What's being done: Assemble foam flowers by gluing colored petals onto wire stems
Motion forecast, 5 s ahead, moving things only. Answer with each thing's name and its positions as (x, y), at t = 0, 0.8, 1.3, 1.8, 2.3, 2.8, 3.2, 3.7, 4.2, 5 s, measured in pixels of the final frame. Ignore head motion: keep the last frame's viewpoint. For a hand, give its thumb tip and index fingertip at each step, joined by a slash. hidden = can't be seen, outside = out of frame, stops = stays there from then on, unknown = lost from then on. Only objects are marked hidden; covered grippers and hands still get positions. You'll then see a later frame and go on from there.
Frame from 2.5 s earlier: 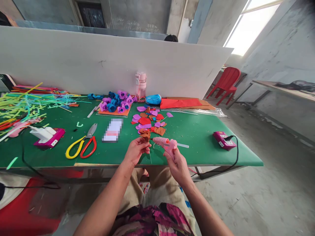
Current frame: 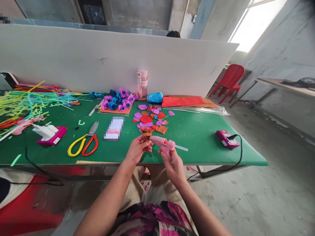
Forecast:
pink hot glue gun: (165, 144) (168, 144) (163, 146) (167, 146) (170, 146) (168, 146) (183, 137) (184, 127) (185, 129) (185, 129)
brown foam flower on wire stem: (147, 134) (147, 134) (146, 134) (147, 134) (146, 134) (146, 134) (145, 134) (146, 127) (145, 102) (150, 108)
left hand: (152, 142)/(150, 140) (152, 142)/(150, 139) (151, 143)/(150, 138) (152, 142)/(150, 140) (152, 141)/(149, 139) (152, 141)/(149, 139) (151, 141)/(149, 139) (152, 134)/(150, 132) (151, 108)/(149, 107) (152, 116)/(152, 112)
right hand: (163, 153)/(162, 146) (164, 154)/(165, 145) (160, 155)/(159, 150) (163, 156)/(164, 147) (166, 155)/(167, 147) (164, 155)/(165, 146) (177, 143)/(175, 142) (181, 130)/(183, 135) (167, 121)/(169, 121) (146, 113)/(148, 110)

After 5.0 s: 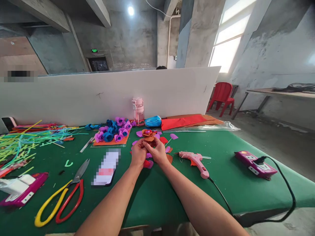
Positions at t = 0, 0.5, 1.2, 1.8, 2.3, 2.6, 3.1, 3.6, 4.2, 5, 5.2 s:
brown foam flower on wire stem: (148, 136) (149, 136) (141, 136) (142, 136) (143, 137) (143, 136) (147, 136) stops
left hand: (151, 145)/(151, 140) (154, 144)/(151, 142) (148, 142)/(144, 142) (148, 143)/(144, 142) (149, 143)/(145, 142) (149, 143)/(145, 143) (151, 144)/(147, 144) (147, 140)/(145, 139) stops
right hand: (144, 143)/(146, 139) (148, 141)/(147, 139) (151, 141)/(152, 141) (152, 141)/(153, 139) (153, 140)/(152, 140) (152, 140)/(152, 143) (147, 143)/(147, 146) stops

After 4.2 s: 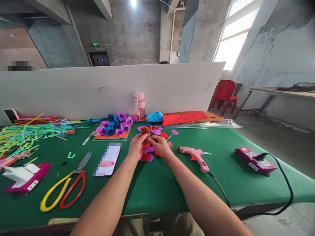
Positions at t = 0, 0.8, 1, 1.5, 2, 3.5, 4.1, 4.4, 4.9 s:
right hand: (147, 138)/(148, 143) (148, 137)/(149, 142) (148, 137)/(149, 141) (146, 140)/(147, 145) (148, 137)/(147, 139) (158, 133)/(154, 130) (159, 132)/(154, 131) (157, 132)/(154, 132) (160, 131)/(156, 128)

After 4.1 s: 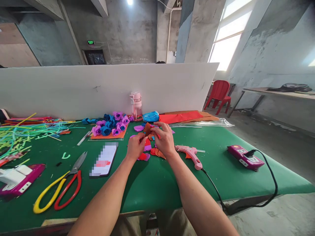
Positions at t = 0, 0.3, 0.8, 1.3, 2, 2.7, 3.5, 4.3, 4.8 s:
brown foam flower on wire stem: (148, 129) (148, 129) (148, 129) (149, 129) (150, 130) (139, 131) (139, 133) stops
left hand: (147, 137)/(149, 136) (147, 137)/(149, 136) (146, 137)/(149, 135) (146, 138)/(149, 135) (146, 138)/(149, 136) (140, 133)/(142, 135) (140, 134)/(140, 132) (137, 136)/(139, 134) (135, 136)/(137, 134)
right hand: (154, 131)/(149, 130) (153, 131)/(150, 131) (155, 130)/(152, 127) (155, 131)/(151, 130) (154, 132)/(152, 131) (153, 129)/(149, 131) (148, 133)/(147, 134) (144, 135)/(144, 141) (145, 137)/(144, 140)

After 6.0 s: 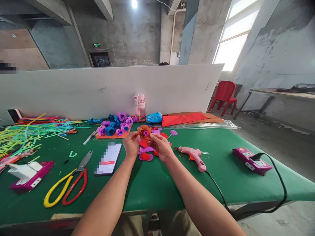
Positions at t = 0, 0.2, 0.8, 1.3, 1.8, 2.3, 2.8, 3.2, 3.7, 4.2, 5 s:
left hand: (138, 135)/(141, 135) (137, 134)/(140, 135) (148, 136)/(148, 135) (147, 136)/(147, 134) (147, 135)/(147, 132) (147, 135)/(147, 134) (147, 137)/(148, 132) stops
right hand: (150, 135)/(150, 136) (149, 137)/(149, 138) (154, 135)/(156, 135) (154, 133)/(154, 133) (153, 134)/(156, 135) (154, 134)/(157, 135) (155, 131)/(156, 134) (157, 130)/(157, 135) (160, 129)/(161, 133) (155, 131)/(155, 134) (155, 132)/(154, 133)

